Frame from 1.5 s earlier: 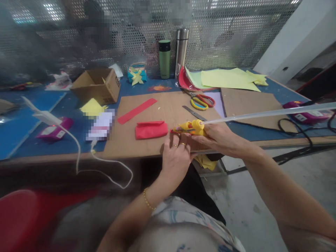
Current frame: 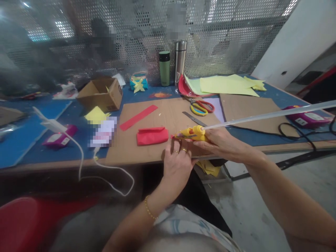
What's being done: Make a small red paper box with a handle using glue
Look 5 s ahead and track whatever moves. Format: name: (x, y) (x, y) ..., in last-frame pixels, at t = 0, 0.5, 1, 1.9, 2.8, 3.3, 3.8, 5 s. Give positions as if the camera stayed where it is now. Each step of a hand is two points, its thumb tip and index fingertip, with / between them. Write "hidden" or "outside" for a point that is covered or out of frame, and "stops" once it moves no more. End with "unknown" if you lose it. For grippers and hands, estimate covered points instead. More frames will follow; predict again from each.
yellow hot glue gun: (195, 133) (229, 119) (251, 115) stops
folded red paper box body: (153, 136) (153, 136) (153, 136) hidden (157, 111) (162, 113) (163, 114) (160, 114)
narrow red paper strip: (175, 137) (175, 137) (175, 137) (198, 138) (178, 103) (174, 96) (174, 97) (177, 111)
left hand: (194, 157)/(188, 145) (191, 154)/(188, 138) (192, 156)/(189, 138) unknown
right hand: (190, 141)/(202, 147) (228, 125)/(226, 123) (254, 116)/(258, 114) (188, 137)/(189, 139) (180, 108)/(183, 110) (172, 101)/(178, 106) (172, 103)/(176, 107) (176, 111)/(178, 117)

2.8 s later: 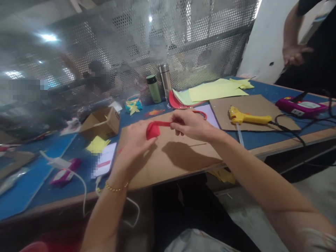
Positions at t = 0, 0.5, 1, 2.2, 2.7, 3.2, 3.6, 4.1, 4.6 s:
folded red paper box body: (152, 131) (156, 132) (158, 133) (156, 133) (158, 136) stops
narrow red paper strip: (166, 124) (162, 117) (162, 118) (169, 129) (169, 131) (210, 135) (213, 138) (213, 136) (216, 137)
left hand: (155, 137)/(155, 126) (160, 136)/(159, 126) (162, 137)/(160, 128) (158, 138)/(159, 127) (162, 141)/(163, 132) (163, 142)/(164, 133) (163, 143)/(164, 134) (166, 143)/(165, 135) (162, 140)/(162, 135)
right hand: (172, 126)/(174, 128) (163, 121)/(169, 124) (163, 122)/(168, 126) (170, 128)/(173, 133) (170, 130)/(171, 135) (170, 132)/(171, 135) (170, 133)/(169, 134) (170, 136)/(169, 138) (171, 136)/(173, 139)

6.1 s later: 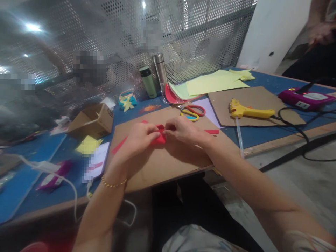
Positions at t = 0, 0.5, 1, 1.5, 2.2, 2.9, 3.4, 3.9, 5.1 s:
narrow red paper strip: (211, 132) (210, 131) (210, 131) (210, 132) (209, 131) (209, 131) (208, 131) (204, 125) (173, 85)
left hand: (158, 134)/(157, 141) (159, 137)/(159, 142) (159, 136)/(160, 142) (159, 135)/(159, 141) (160, 135)/(160, 142) (160, 135)/(161, 140) (161, 137)/(160, 144) (158, 136)/(160, 141) (162, 124)/(162, 126)
right hand: (166, 133)/(168, 136) (167, 134)/(169, 138) (166, 134)/(169, 137) (166, 133)/(168, 137) (166, 132)/(168, 136) (165, 132)/(168, 137) (165, 134)/(166, 138) (162, 131)/(167, 135) (162, 118)/(165, 122)

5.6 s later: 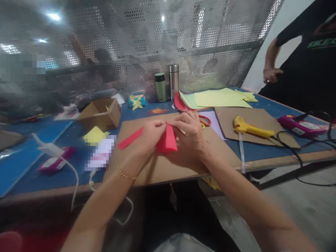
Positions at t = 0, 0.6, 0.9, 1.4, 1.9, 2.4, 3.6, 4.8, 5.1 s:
folded red paper box body: (164, 141) (162, 141) (163, 140) (162, 138) (162, 133) (162, 133) (160, 130) (166, 130) (166, 130)
narrow red paper strip: (171, 139) (169, 155) (159, 153) (158, 153) (154, 156) (153, 158) (158, 154) (174, 129) (179, 124)
left hand: (171, 125)/(170, 129) (169, 127)/(168, 132) (166, 126)/(167, 131) (167, 127)/(168, 131) (168, 127)/(164, 131) (164, 127)/(160, 132) (160, 125)/(156, 126) (161, 117)/(165, 116) (162, 126)/(170, 123)
right hand: (171, 124)/(166, 127) (168, 133)/(163, 129) (167, 135)/(163, 129) (168, 135)/(162, 130) (164, 141)/(161, 144) (163, 144)/(160, 145) (163, 144)/(158, 143) (171, 131)/(169, 129) (173, 126)/(168, 126)

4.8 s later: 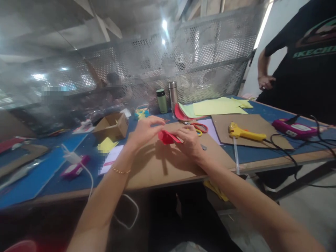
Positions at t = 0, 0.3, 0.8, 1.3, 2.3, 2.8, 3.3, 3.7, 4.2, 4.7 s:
folded red paper box body: (166, 138) (166, 138) (166, 142) (165, 143) (166, 142) (166, 145) (160, 139) (161, 141) (163, 143) (164, 142)
narrow red paper strip: (173, 137) (177, 132) (182, 128) (180, 131) (181, 134) (181, 132) (168, 116) (170, 115) (173, 119) (173, 120)
red and yellow handled scissors: (197, 127) (197, 127) (197, 127) (197, 127) (197, 127) (193, 130) (202, 128) (200, 141) (197, 142) (197, 142)
left hand: (162, 127)/(165, 126) (163, 134)/(170, 132) (165, 137)/(169, 136) (166, 137)/(171, 137) (167, 136)/(169, 138) (169, 137)/(170, 139) (163, 130)/(163, 130) (165, 132)/(164, 132) (168, 134)/(167, 135) (169, 134)/(168, 135)
right hand: (171, 138)/(169, 137) (172, 134)/(168, 135) (173, 132)/(172, 138) (173, 135)/(173, 142) (187, 134)/(187, 138) (191, 131)/(192, 129) (196, 134)/(192, 127) (191, 149)/(189, 139) (188, 150)/(187, 141) (187, 149)/(187, 141)

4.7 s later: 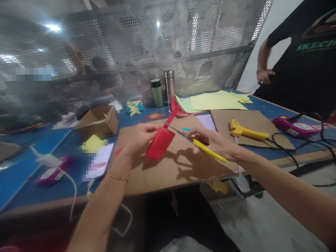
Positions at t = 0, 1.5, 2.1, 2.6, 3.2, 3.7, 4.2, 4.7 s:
yellow hot glue gun: (245, 132) (245, 132) (245, 132) (241, 129) (224, 128) (201, 146) stops
folded red paper box body: (160, 143) (168, 139) (167, 140) (171, 143) (171, 142) (168, 145) stops
red and yellow handled scissors: (200, 143) (191, 132) (197, 130) stops
left hand: (166, 133)/(165, 133) (168, 133)/(168, 134) (171, 132)/(169, 131) (173, 137)/(172, 134) (172, 135)/(173, 135) (171, 135)/(174, 133) (173, 137)/(176, 137) (174, 137)/(176, 136)
right hand: (188, 152)/(187, 141) (189, 131)/(191, 130) (230, 104)/(226, 110) (244, 130)/(245, 132) (229, 136)/(218, 131) (211, 159)/(198, 146) (213, 160)/(200, 149) (213, 158)/(202, 150)

